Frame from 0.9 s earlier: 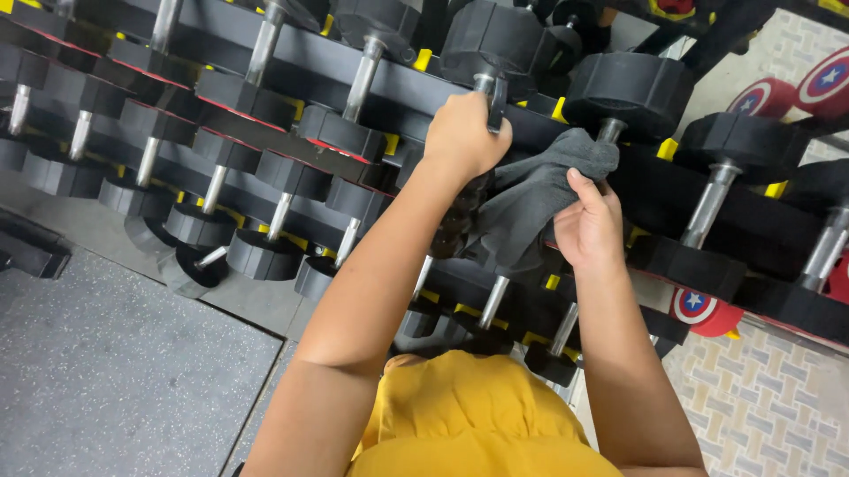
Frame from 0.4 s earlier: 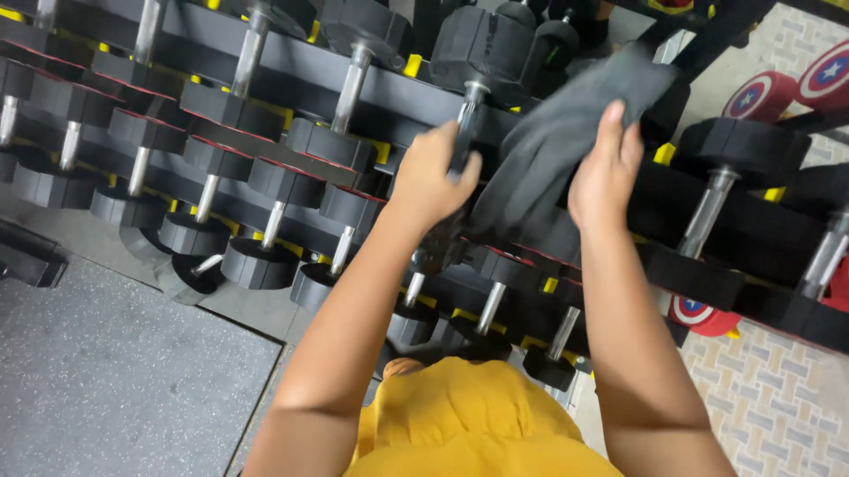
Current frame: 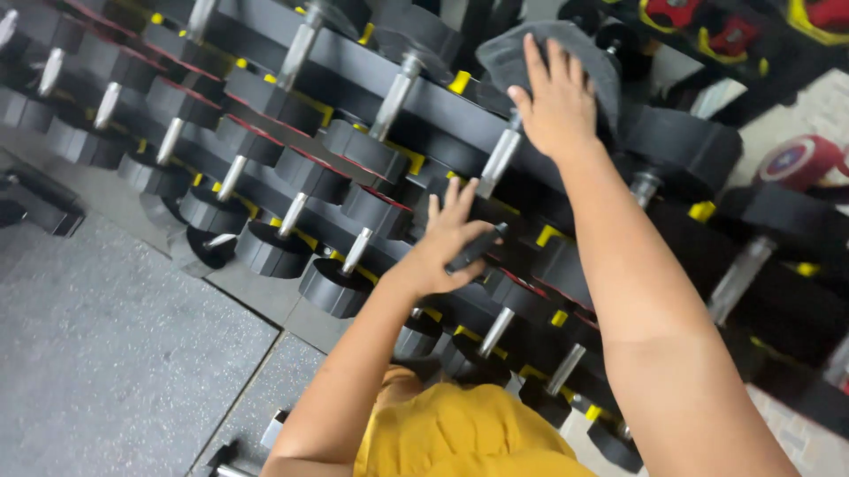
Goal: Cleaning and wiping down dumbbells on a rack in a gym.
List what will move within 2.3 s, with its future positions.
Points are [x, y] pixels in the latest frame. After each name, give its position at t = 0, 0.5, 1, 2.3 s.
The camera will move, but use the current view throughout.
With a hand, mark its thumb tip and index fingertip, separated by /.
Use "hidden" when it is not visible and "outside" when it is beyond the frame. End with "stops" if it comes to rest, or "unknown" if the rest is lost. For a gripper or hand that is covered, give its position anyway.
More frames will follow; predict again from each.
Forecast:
dark grey cloth: [550, 66] [558, 71] [543, 86] [549, 74]
slim dark handheld device: [475, 248] [482, 250] [492, 262] [506, 265]
left hand: [479, 267]/[493, 233] [489, 270]/[498, 226] [495, 282]/[512, 224] [504, 281]/[519, 218]
right hand: [512, 93]/[529, 39] [508, 46]/[520, 31] [518, 113]/[508, 87] [468, 116]/[470, 102]

